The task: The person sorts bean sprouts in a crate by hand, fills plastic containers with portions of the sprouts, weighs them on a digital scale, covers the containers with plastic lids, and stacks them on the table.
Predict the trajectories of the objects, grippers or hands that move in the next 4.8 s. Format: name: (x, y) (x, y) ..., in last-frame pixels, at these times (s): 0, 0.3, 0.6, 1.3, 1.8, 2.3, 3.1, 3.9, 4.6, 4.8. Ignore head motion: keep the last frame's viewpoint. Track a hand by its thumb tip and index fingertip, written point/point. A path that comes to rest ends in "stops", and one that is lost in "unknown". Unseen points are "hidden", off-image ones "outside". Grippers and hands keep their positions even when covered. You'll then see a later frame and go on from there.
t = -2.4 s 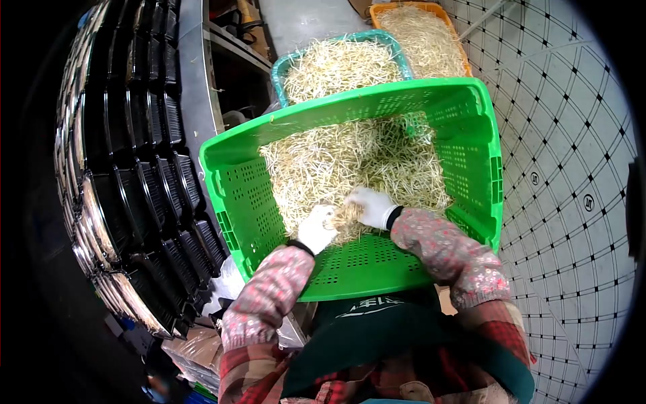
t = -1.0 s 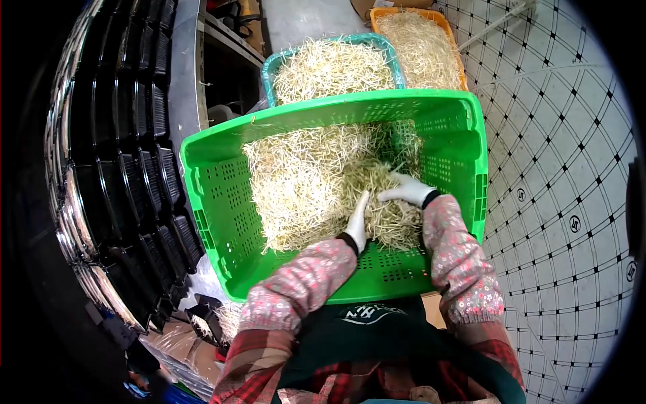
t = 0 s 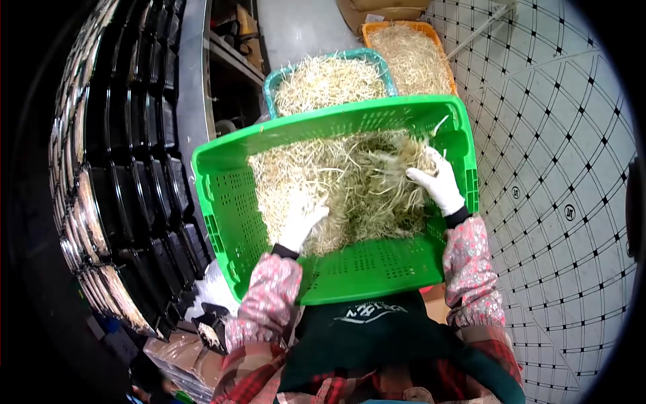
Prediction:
pile of loose bean sprouts: (348, 188) (344, 192) (335, 189) (362, 201) (342, 196) (337, 193) (334, 190) (345, 194) (343, 187) (340, 186)
left hand: (320, 211)/(309, 190) (315, 216)/(307, 198) (340, 225)/(331, 190) (387, 234)/(384, 198) (318, 210)/(302, 184) (307, 221)/(300, 211) (343, 179)/(337, 160) (336, 220)/(333, 201) (357, 238)/(364, 220) (352, 243)/(362, 217)
right hand: (410, 171)/(415, 150) (402, 182)/(398, 168) (368, 177)/(375, 156) (405, 192)/(403, 177) (396, 173)/(391, 157) (366, 233)/(344, 224) (352, 171)/(351, 147) (374, 199)/(371, 185) (373, 231)/(362, 206) (378, 227)/(362, 205)

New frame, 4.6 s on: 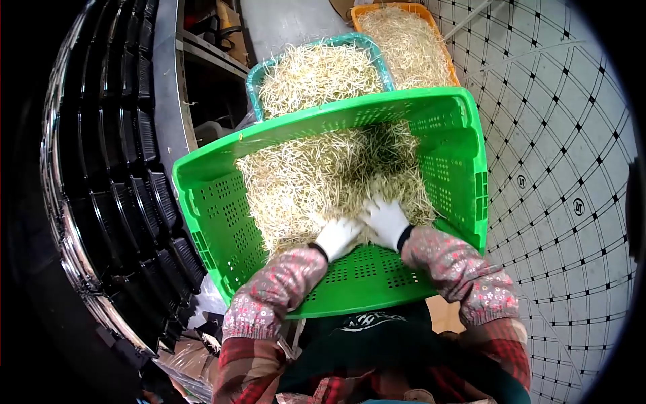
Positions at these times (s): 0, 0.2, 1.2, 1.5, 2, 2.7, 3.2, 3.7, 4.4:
pile of loose bean sprouts: (338, 187) (334, 186) (320, 206) (320, 198) (313, 204) (323, 191) (310, 201) stops
left hand: (355, 241)/(362, 221) (351, 246)/(360, 219) (299, 238)/(292, 219) (268, 213)/(247, 211) (288, 229)/(275, 210) (284, 196)/(275, 189) (264, 208)/(239, 193) (305, 250)/(286, 209) (297, 254)/(292, 217)
right hand: (372, 234)/(360, 206) (378, 228)/(360, 205) (339, 205)/(339, 183) (345, 171)/(365, 152) (299, 224)/(304, 192) (319, 186)/(328, 178) (299, 168)/(304, 141) (332, 234)/(319, 198) (335, 206)/(341, 157)

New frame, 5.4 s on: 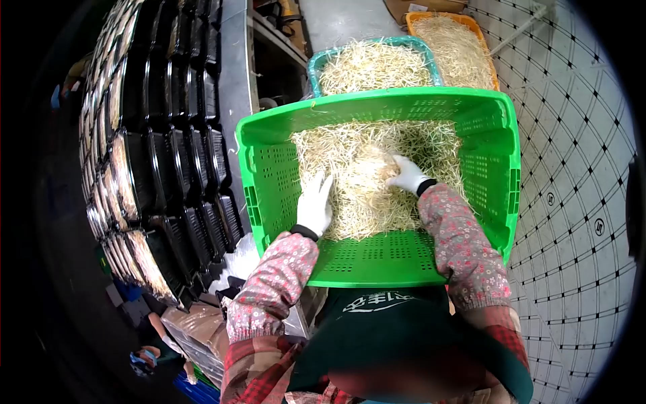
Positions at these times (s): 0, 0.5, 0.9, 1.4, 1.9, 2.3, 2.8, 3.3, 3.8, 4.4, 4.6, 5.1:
black plastic tray: hidden hidden hidden outside outside (223, 353) (227, 315) (230, 322) (235, 317) (232, 312) stops
black plastic tray: hidden hidden hidden hidden hidden hidden hidden hidden outside outside (251, 308) (247, 289)
handful of bean sprouts: (376, 170) (378, 169) (381, 151) (325, 197) (244, 265) (184, 317) (232, 302) (234, 312) stops
left hand: (325, 204)/(330, 177) (301, 276)/(295, 265) (275, 347)/(266, 342) outside outside (238, 372)/(236, 371) (244, 338)/(239, 338) (247, 394)/(238, 396) outside outside (274, 327)/(267, 315) (352, 247)/(354, 212)
right hand: (384, 184)/(392, 153) (374, 186)/(374, 158) (377, 175)/(374, 157) (359, 219)/(357, 205) (293, 268)/(292, 241) (193, 370)/(174, 353) (201, 333)/(189, 325) (230, 342)/(231, 336) (228, 339)/(226, 335) (245, 391)/(237, 380) (330, 344)/(323, 325) (404, 225)/(414, 175)

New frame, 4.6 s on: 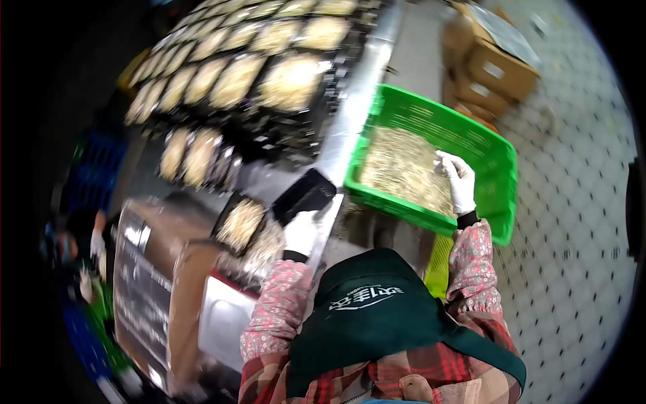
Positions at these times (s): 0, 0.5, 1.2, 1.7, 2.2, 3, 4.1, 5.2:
black plastic tray: (304, 197) (313, 177) (313, 177) (313, 177) (313, 177) (313, 177) (232, 224) (222, 248)
handful of bean sprouts: hidden hidden hidden hidden (425, 165) (413, 169) (229, 231) (219, 256)
left hand: (319, 223)/(317, 209) (404, 182)/(418, 155) (402, 162)/(411, 148) (392, 196)/(408, 185) (400, 178)/(412, 174) (295, 221)/(279, 221) (232, 256)/(223, 247) outside
right hand: (445, 161)/(439, 154) (430, 191)/(441, 165) (423, 168)/(424, 149) (419, 195)/(413, 178) (423, 168)/(421, 162) (415, 176)/(414, 166) (293, 168)/(284, 157) (216, 240)/(210, 227)

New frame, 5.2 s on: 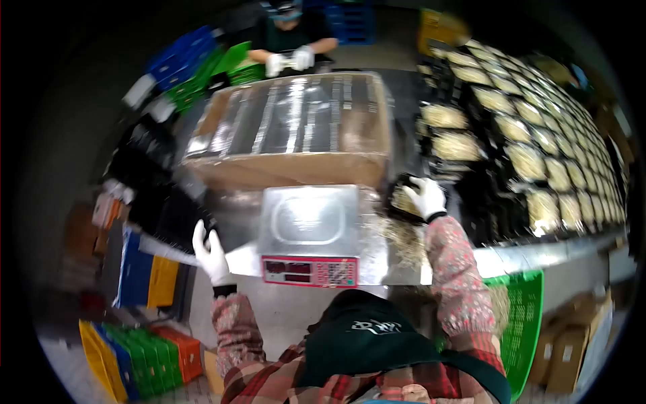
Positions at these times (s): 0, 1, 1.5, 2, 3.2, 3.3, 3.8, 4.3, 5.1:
black plastic tray: (409, 199) (441, 202) hidden hidden hidden hidden hidden hidden hidden
black plastic tray: hidden (378, 159) (410, 184) stops
handful of bean sprouts: (407, 200) (440, 204) hidden hidden hidden hidden hidden hidden hidden
left hand: (211, 232)/(202, 222) (367, 202)/(374, 188) (489, 268)/(505, 256) (452, 331)/(469, 333) (457, 317)/(459, 323) (457, 314)/(457, 316) (469, 300)/(473, 290) (489, 300)/(497, 289) (461, 300)/(465, 303)
right hand: (406, 189)/(413, 179) (508, 229)/(522, 214) (509, 359)/(515, 363) (452, 347)/(468, 335) (458, 338)/(462, 328) (460, 340)/(461, 335) (471, 330)/(478, 334) (495, 320)/(501, 319) (458, 345)/(465, 338)

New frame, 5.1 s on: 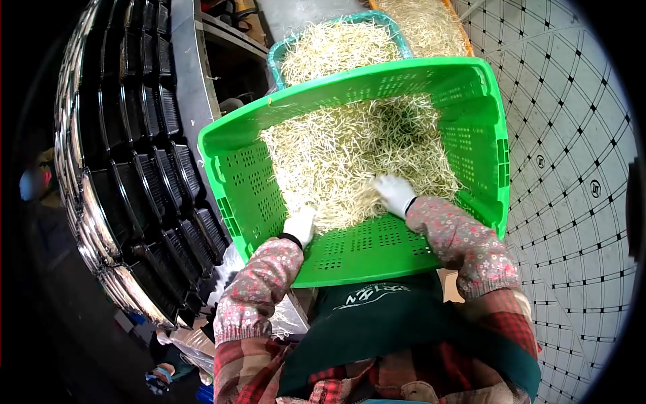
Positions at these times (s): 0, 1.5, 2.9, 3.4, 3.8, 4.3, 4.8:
handful of bean sprouts: hidden (372, 180) (346, 177) (290, 221) (195, 351) (223, 334) (223, 334)
left hand: (311, 224)/(315, 208) (328, 213)/(326, 188) (270, 285)/(262, 276) (254, 360)/(243, 366) (241, 352)/(236, 352) (240, 366)/(233, 368) (266, 309)/(248, 284)
right hand: (383, 197)/(372, 182) (380, 179)/(379, 177) (348, 194)/(342, 170) (280, 259)/(261, 237) (205, 380)/(185, 373) (223, 339)/(208, 332) (381, 142)/(382, 115)

